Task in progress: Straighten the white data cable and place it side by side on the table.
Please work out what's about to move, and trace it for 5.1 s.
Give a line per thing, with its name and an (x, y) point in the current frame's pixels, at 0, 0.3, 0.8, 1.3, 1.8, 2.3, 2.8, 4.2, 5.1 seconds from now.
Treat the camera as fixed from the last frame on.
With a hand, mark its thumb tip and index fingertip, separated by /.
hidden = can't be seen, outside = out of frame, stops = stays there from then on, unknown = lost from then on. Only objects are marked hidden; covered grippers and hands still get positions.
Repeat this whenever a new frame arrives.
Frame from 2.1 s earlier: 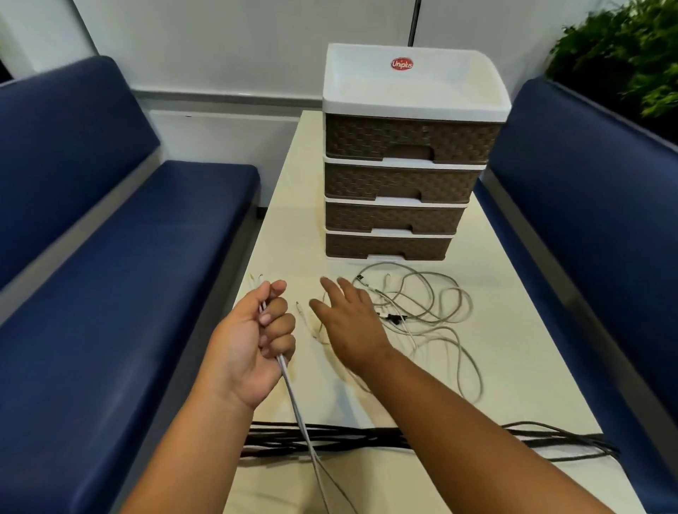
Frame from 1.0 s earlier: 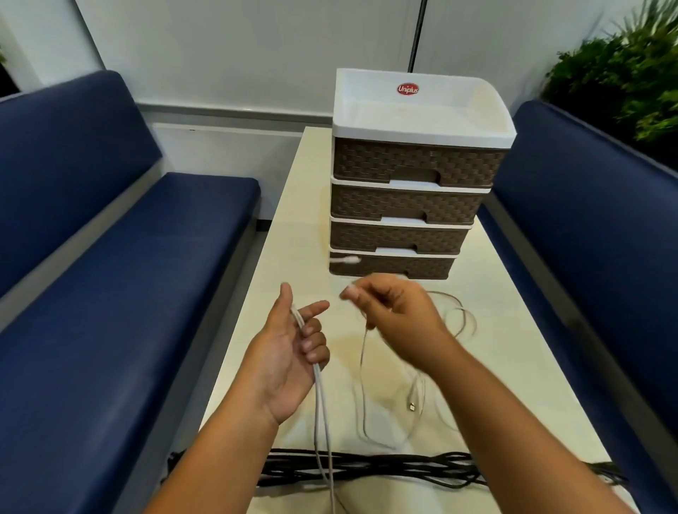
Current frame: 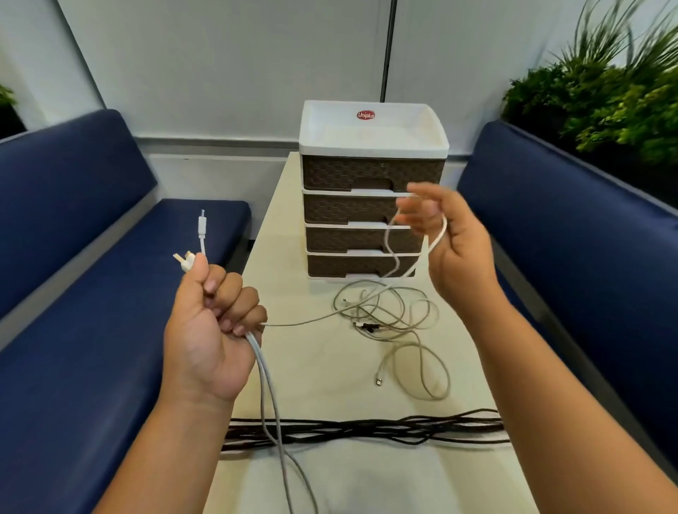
bunch of white data cables: (269, 392) (296, 448) outside outside outside (364, 440) (322, 387) (317, 400) (319, 396)
thin white data cable: (408, 272) (495, 309) outside outside outside (376, 441) (331, 378) hidden hidden
white data cable: (420, 348) (420, 348) (420, 348) (420, 348) (420, 348) (420, 348) (432, 331) (397, 244) (334, 338)
left hand: (204, 255)/(212, 293) (213, 282)/(226, 335) (260, 395)/(299, 437) (524, 441)/outside (380, 332)/(385, 417) (307, 276)/(308, 322) (302, 263)/(298, 289) (361, 309)/(356, 336) (356, 290)/(366, 315)
right hand: (427, 204)/(405, 193) (511, 190)/(468, 159) (605, 505)/outside outside outside (409, 371)/(398, 364) (407, 273)/(396, 286) (432, 183)/(401, 196) (341, 383)/(333, 392)

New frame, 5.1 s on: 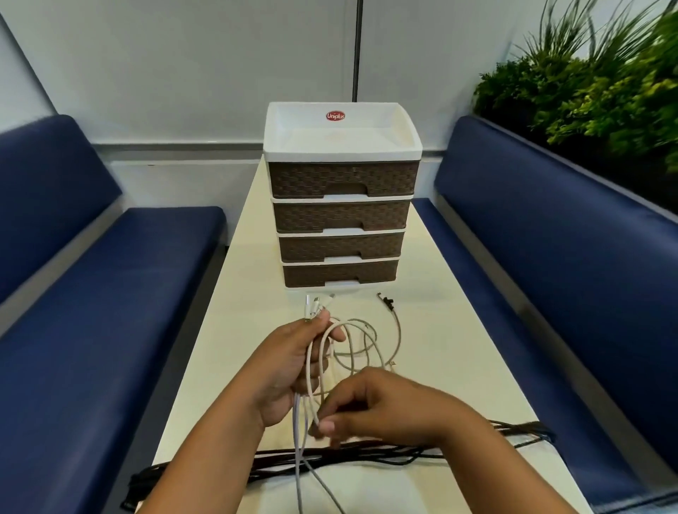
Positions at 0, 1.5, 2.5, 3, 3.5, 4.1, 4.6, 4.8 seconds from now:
bunch of white data cables: (298, 440) (270, 434) (271, 445) (263, 444) (224, 425) (226, 415) (241, 400) (259, 407)
white data cable: (312, 366) (321, 380) (288, 436) (338, 390) (350, 367) (337, 377) (330, 379) (307, 405)
beige cable with black connector: (376, 344) (376, 344) (376, 344) (376, 344) (376, 344) (376, 344) (329, 330) (271, 362)
left hand: (333, 312)/(346, 340) (264, 282)/(289, 267) (268, 288)/(306, 324) (233, 289)/(246, 330) (142, 268)/(151, 306) (181, 277)/(182, 311) (223, 264)/(256, 277) (244, 256)/(282, 274)
right hand: (322, 420)/(315, 429) (368, 301)/(352, 328) (289, 351)/(278, 384) (324, 402)/(336, 414) (398, 391)/(396, 383) (398, 338)/(401, 341) (352, 273)/(344, 266) (283, 343)/(273, 338)

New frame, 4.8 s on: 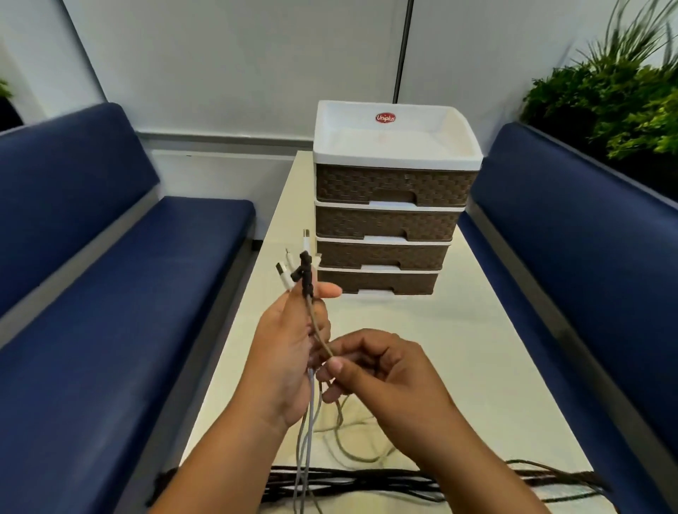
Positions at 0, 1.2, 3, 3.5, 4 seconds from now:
bunch of white data cables: (307, 435) (291, 424) (453, 475) (397, 416) outside
beige cable with black connector: (337, 397) outside hidden hidden hidden
left hand: (302, 268)/(336, 289) (136, 153)/(155, 215) unknown
right hand: (333, 364)/(324, 358) outside outside outside outside

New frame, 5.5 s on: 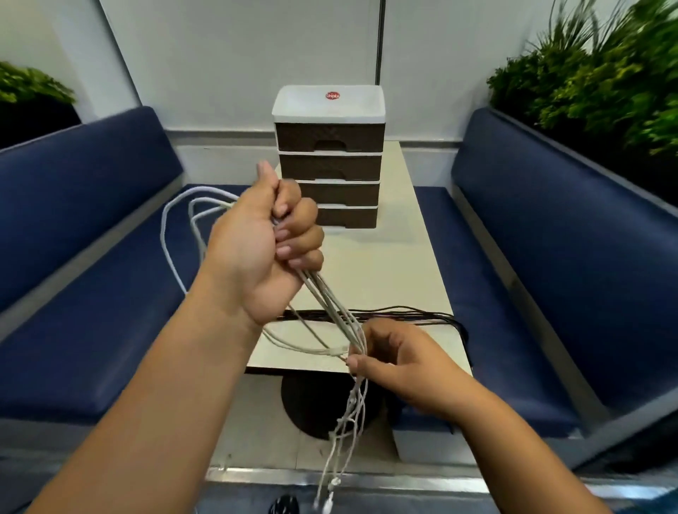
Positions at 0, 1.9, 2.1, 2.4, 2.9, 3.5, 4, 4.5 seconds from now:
bunch of white data cables: (331, 302) (246, 236) (230, 249) (293, 321) (392, 309) (386, 348) (338, 307) (341, 335)
right hand: (348, 359)/(355, 358) (429, 450)/(437, 457) (416, 500)/(419, 445) (386, 336)/(368, 344) (386, 238)/(360, 254) (358, 258)/(363, 280) (338, 335)/(337, 360) (385, 190)/(361, 205)

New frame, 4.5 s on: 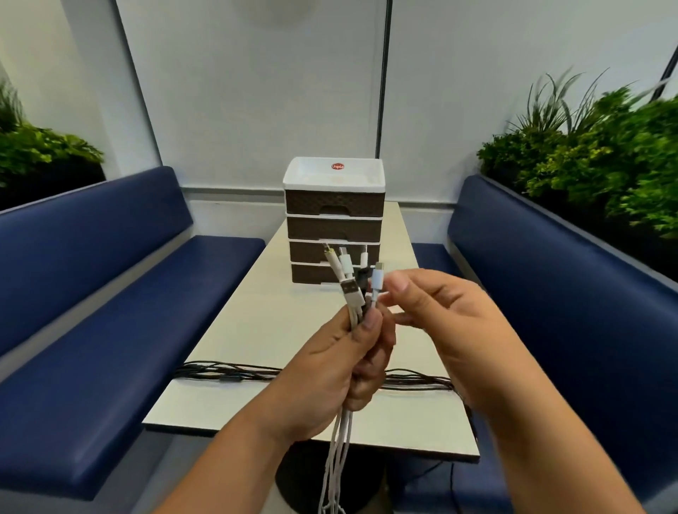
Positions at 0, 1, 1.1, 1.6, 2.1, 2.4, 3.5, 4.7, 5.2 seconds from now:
bunch of white data cables: (344, 415) (347, 420) (340, 402) (244, 403) (102, 402) (64, 377) (123, 358) (76, 281) (118, 275)
bunch of black data cables: (397, 379) (397, 379) (397, 379) (397, 379) (397, 379) (180, 339) (174, 323) (157, 333) (168, 382)
left hand: (377, 309)/(390, 343) (362, 307)/(364, 346) (324, 280)/(341, 307) (182, 282)/(194, 295) (60, 309)/(68, 318) (50, 306)/(56, 310) (148, 287)/(174, 301) (106, 270)/(116, 300) (156, 271)/(140, 294)
right hand: (386, 279)/(364, 287) (380, 285)/(347, 293) (372, 313)/(325, 335) (247, 441)/(255, 471) (209, 426)/(198, 409) (155, 368)/(153, 355) (142, 305)/(145, 315) (116, 343)/(126, 346) (188, 439)/(196, 432)

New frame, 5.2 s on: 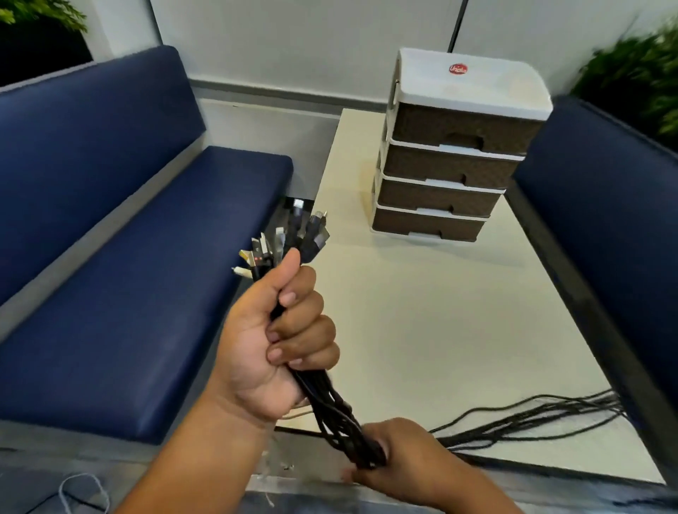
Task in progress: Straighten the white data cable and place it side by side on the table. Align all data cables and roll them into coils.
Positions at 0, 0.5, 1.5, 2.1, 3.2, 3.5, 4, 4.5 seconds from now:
bunch of white data cables: (252, 263) outside (526, 462) (372, 324) (399, 343) (399, 339) (433, 357) (467, 364)
bunch of black data cables: (355, 440) (411, 430) (381, 342) (338, 326) (399, 367) (377, 357) (367, 354) (393, 360)
left hand: (307, 254)/(299, 300) (606, 320)/(651, 421) (321, 245)/(320, 295) (216, 302)/(215, 310) (372, 357)/(374, 341) (391, 326)/(375, 343) (385, 312)/(375, 326) (382, 312)/(368, 327)
right hand: (339, 470)/(353, 466) outside outside (419, 320)/(429, 329) (407, 346)/(417, 350) (406, 339)/(420, 344) (473, 399)/(474, 399) (565, 421)/(573, 421)

